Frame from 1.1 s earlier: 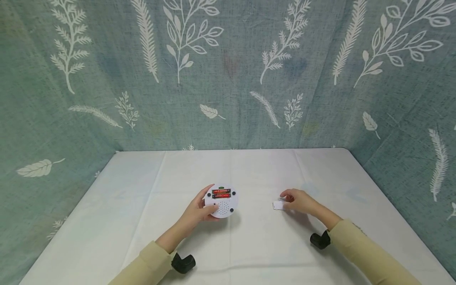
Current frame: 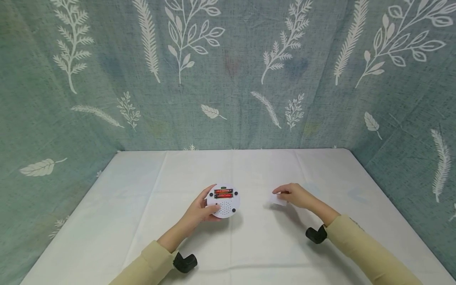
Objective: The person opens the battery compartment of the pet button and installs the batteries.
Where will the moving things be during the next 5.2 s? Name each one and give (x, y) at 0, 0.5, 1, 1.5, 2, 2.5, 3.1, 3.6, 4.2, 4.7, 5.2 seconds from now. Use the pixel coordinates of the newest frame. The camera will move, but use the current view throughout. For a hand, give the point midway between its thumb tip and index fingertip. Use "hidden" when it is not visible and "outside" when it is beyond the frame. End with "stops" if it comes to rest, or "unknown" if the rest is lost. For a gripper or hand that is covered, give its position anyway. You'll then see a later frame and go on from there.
round white pet button with green top: (223, 201) (225, 201) (227, 201) (231, 201) stops
small white battery cover: (278, 199) (269, 195) (253, 191) (238, 191) (231, 194) stops
right hand: (266, 194) (258, 189) (241, 186) (228, 186) (222, 190) (222, 189) (222, 189) (224, 189) (223, 187) (224, 182) (225, 183)

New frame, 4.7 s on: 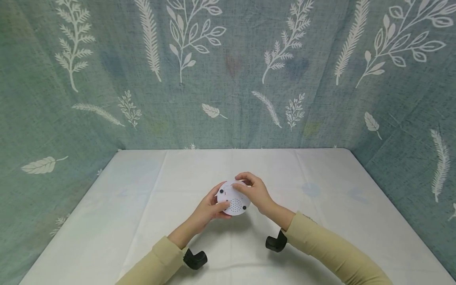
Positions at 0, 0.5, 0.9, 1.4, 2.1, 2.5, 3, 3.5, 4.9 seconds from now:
left hand: (220, 192) (221, 192) (219, 187) (218, 188) (218, 188) (215, 186) (213, 186) (212, 186) (217, 201)
right hand: (225, 181) (226, 182) (225, 185) (226, 185) (226, 184) (228, 187) (227, 194) (226, 195) (229, 200)

